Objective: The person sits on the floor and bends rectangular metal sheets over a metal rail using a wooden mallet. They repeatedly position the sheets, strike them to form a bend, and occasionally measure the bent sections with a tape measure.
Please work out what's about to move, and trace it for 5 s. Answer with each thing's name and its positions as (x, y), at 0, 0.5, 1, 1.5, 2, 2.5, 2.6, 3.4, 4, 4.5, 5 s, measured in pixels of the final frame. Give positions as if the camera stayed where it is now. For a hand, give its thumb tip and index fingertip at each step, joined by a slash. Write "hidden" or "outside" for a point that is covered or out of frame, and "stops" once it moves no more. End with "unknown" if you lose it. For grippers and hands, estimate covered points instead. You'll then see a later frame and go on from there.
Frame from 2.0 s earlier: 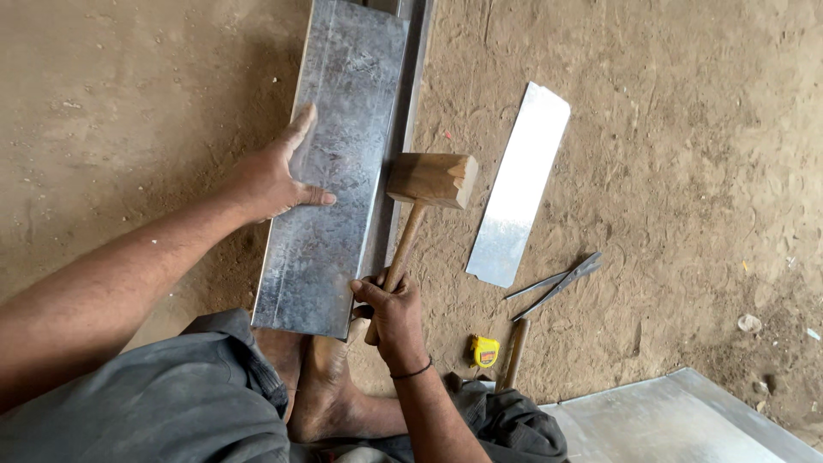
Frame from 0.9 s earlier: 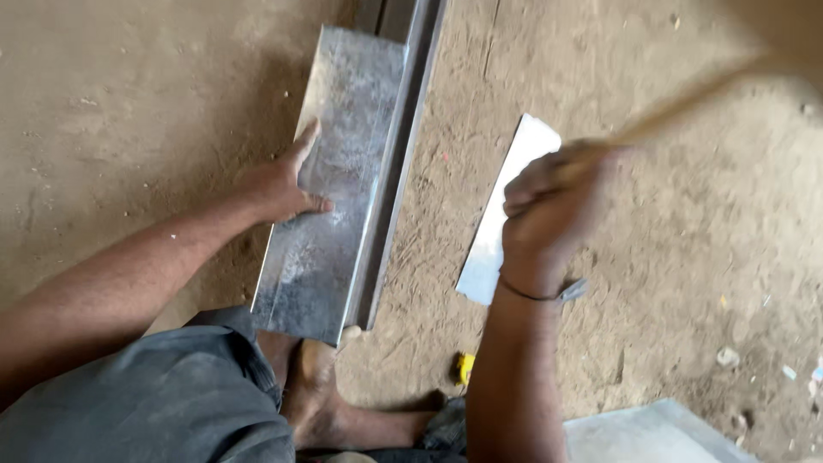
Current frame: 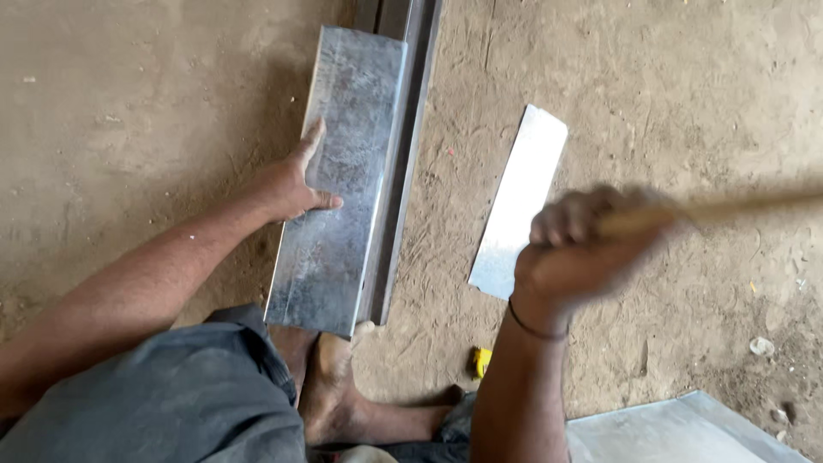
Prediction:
wooden mallet: (759, 206) (600, 141) (448, 155) (588, 161) (649, 310) (576, 304) (418, 248) (467, 168) (543, 135) (516, 61) (514, 76)
left hand: (345, 205)/(314, 110) (345, 207)/(314, 109) (345, 201)/(316, 103) (346, 199)/(317, 100) (345, 200)/(315, 103) (347, 199)/(318, 101) (346, 198)/(317, 100) (341, 203)/(314, 110) (334, 208)/(307, 119) (332, 210)/(302, 124) (330, 211)/(301, 124)
right hand: (619, 232)/(578, 216) (526, 215)/(493, 215) (442, 226)/(431, 253) (494, 262)/(475, 287) (487, 315)/(461, 323) (484, 318)/(451, 333) (427, 291)/(406, 322) (462, 227)/(441, 250) (478, 193)/(453, 212) (480, 149)/(454, 170) (480, 152)/(455, 173)

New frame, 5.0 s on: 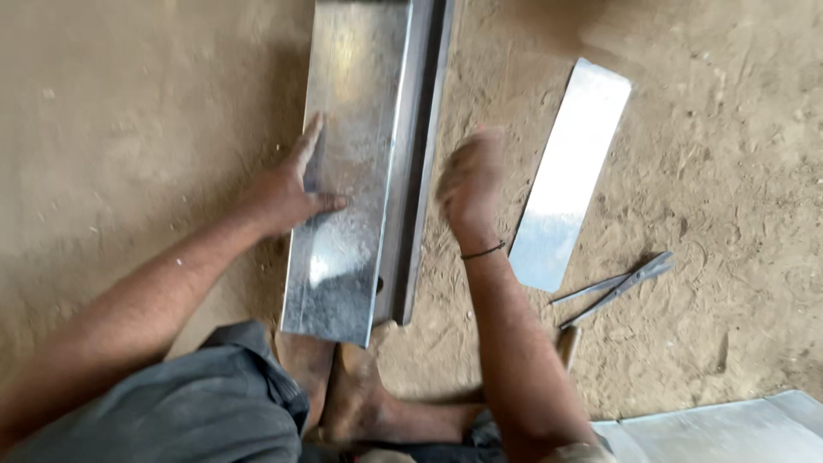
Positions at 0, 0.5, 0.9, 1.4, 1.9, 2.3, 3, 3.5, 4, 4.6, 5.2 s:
wide galvanized metal sheet: (348, 168) (346, 163) (346, 158) (348, 131) (340, 128) (337, 137) (346, 175) (348, 183) (342, 181) (345, 174) (344, 173)
wooden mallet: (553, 28) (606, 103) (682, 194) (491, 162) (590, 229) (408, 223) (425, 217) (429, 220) (675, 355) outside outside
left hand: (347, 205)/(311, 112) (351, 193)/(313, 96) (360, 175)/(295, 101) (366, 151)/(317, 96) (359, 134)/(313, 84) (354, 145)/(317, 103) (347, 287)/(324, 199) (344, 280)/(321, 197) (346, 279)/(319, 191) stops
right hand: (511, 130)/(482, 156) (503, 204)/(475, 223) (517, 227)/(494, 242) (472, 240)/(453, 270) (471, 255)/(448, 274) (427, 285)/(415, 303) (372, 277)/(384, 283) (378, 280)/(391, 283) (534, 415)/(513, 430) outside (581, 435)/(539, 425)

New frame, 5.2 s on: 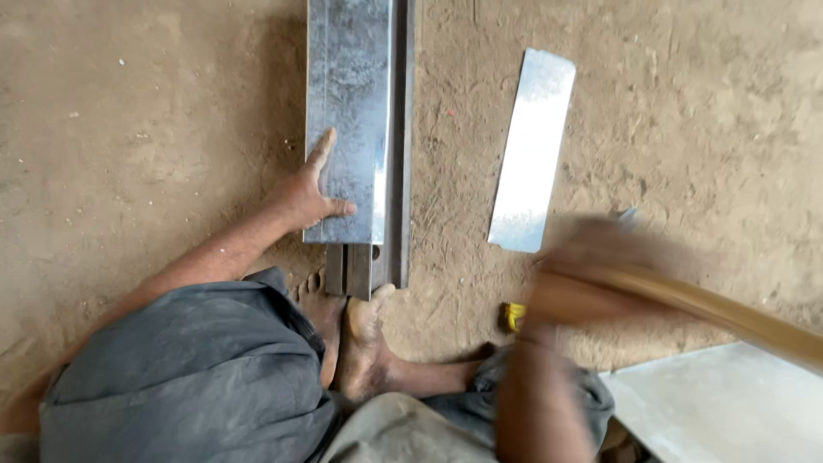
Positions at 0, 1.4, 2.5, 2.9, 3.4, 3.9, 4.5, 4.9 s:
wide galvanized metal sheet: (347, 98) (347, 116) (344, 157) (347, 156) (351, 156) (352, 157) (346, 156) (343, 151)
wooden mallet: (733, 315) (699, 336) (424, 171) (418, 169) (422, 168) (421, 167) outside (740, 53)
left hand: (358, 210)/(327, 117) (361, 206)/(323, 112) (360, 129)/(298, 32) (359, 111)/(332, 21) (362, 109)/(333, 18) (362, 108)/(336, 16) (359, 102)/(329, 11) (357, 102)/(328, 7)
right hand: (636, 260)/(587, 274) (550, 317)/(518, 331) (375, 248)/(377, 247) (376, 246)/(382, 249) (378, 245)/(386, 251) (386, 247)/(388, 254) (512, 82)/(486, 113) outside/(800, 130)

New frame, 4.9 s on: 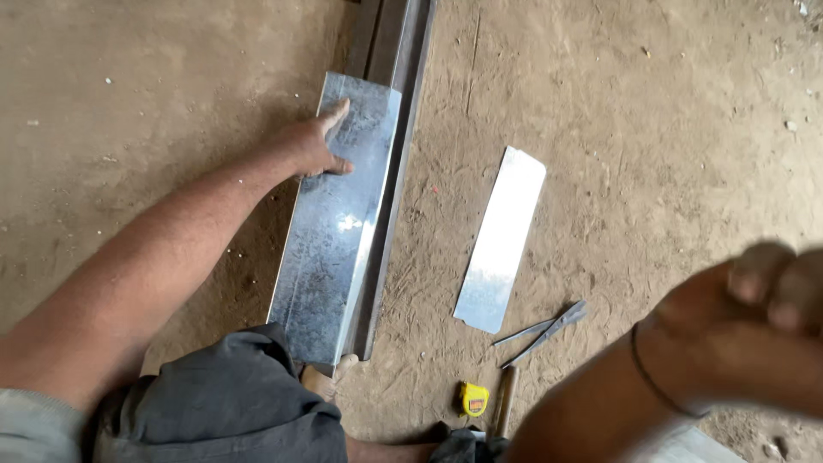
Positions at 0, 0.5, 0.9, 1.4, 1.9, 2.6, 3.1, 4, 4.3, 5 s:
wide galvanized metal sheet: (334, 216) (333, 220) (333, 219) (331, 224) (330, 221) (331, 219) (329, 220) (330, 213) (329, 219) (333, 184)
wooden mallet: (703, 233) (784, 410) (780, 201) (622, 162) (679, 213) (475, 146) (467, 190) (702, 138) (482, 155) (468, 201)
left hand: (358, 175)/(345, 86) (362, 176)/(349, 89) (365, 176)/(352, 84) (362, 174)/(346, 84) (364, 173)/(351, 80) (362, 172)/(348, 82) (362, 168)/(346, 81) (361, 160)/(304, 85) (367, 154)/(309, 80) (355, 194)/(323, 181)
right hand: (793, 295)/(740, 298) (698, 341)/(634, 347) (616, 312)/(585, 320) (538, 232)/(522, 240) (559, 271)/(542, 278) (479, 210)/(457, 230) (444, 233)/(431, 253) (489, 202)/(466, 203) (413, 242)/(409, 262) (433, 283)/(424, 300)

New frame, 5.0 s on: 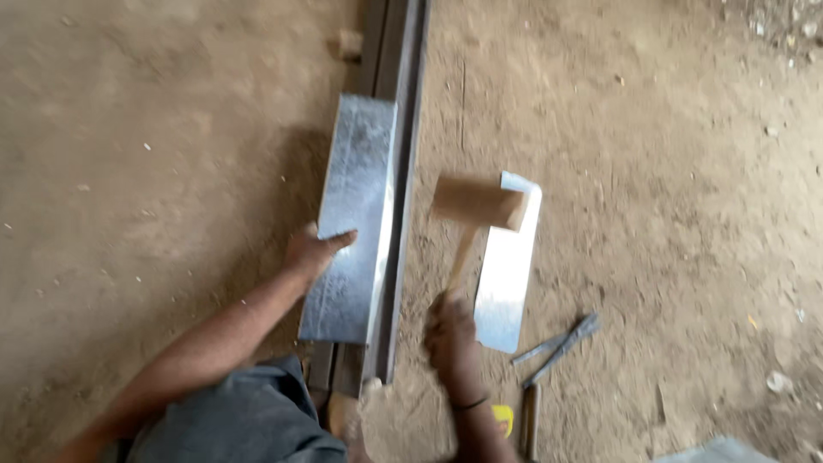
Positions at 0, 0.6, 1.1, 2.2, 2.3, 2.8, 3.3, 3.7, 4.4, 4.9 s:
wide galvanized metal sheet: (350, 219) (350, 215) (350, 212) (352, 208) (352, 205) (349, 212) (352, 217) (350, 217) (353, 217) (346, 235)
wooden mallet: (473, 224) (574, 227) (622, 290) (629, 324) (441, 258) (522, 282) (611, 300) (478, 239) (440, 277) (482, 208)
left hand: (371, 225)/(339, 218) (359, 228)/(326, 225) (361, 222)/(337, 232) (364, 212)/(342, 230) (364, 208)/(334, 221) (363, 208)/(338, 234) (361, 216)/(333, 232) (357, 214)/(335, 243) (358, 215)/(328, 249) (350, 231)/(335, 266)
right hand: (448, 303)/(441, 320) (518, 320)/(506, 339) (542, 346)/(530, 348) (533, 306)/(515, 318) (438, 304)/(429, 323) (492, 338)/(478, 359) (546, 357)/(519, 371) (459, 274)/(448, 293) (452, 330)/(450, 341) (436, 248)/(429, 259)

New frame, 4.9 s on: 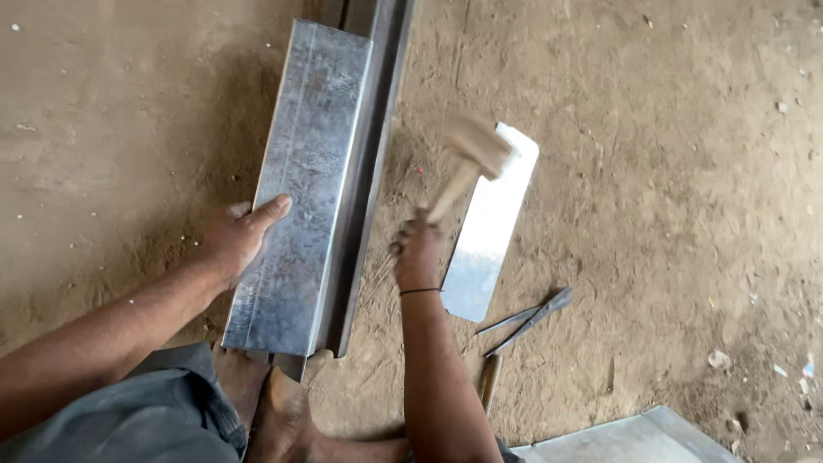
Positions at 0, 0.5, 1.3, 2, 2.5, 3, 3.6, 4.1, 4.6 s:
wide galvanized metal sheet: (300, 188) (299, 189) (317, 134) (314, 139) (312, 141) (312, 137) (310, 155) (312, 147) (344, 181)
wooden mallet: (469, 165) (465, 131) (715, 435) (528, 292) (531, 312) (415, 278) (404, 205) (433, 226) (395, 312)
left hand: (304, 183)/(284, 224) (300, 187)/(287, 221) (327, 156)/(304, 160) (329, 144)/(289, 144) (327, 142)/(289, 136) (328, 146)/(308, 158) (322, 160)/(294, 180) (322, 165)/(304, 179) (312, 244)/(305, 248)
right hand: (411, 206)/(401, 217) (396, 187)/(394, 193) (591, 381)/(556, 363) (435, 350)/(416, 363) (435, 309)/(414, 325) (382, 348)/(380, 360) (407, 273)/(393, 297) (388, 287)/(388, 301) (372, 366)/(388, 356)

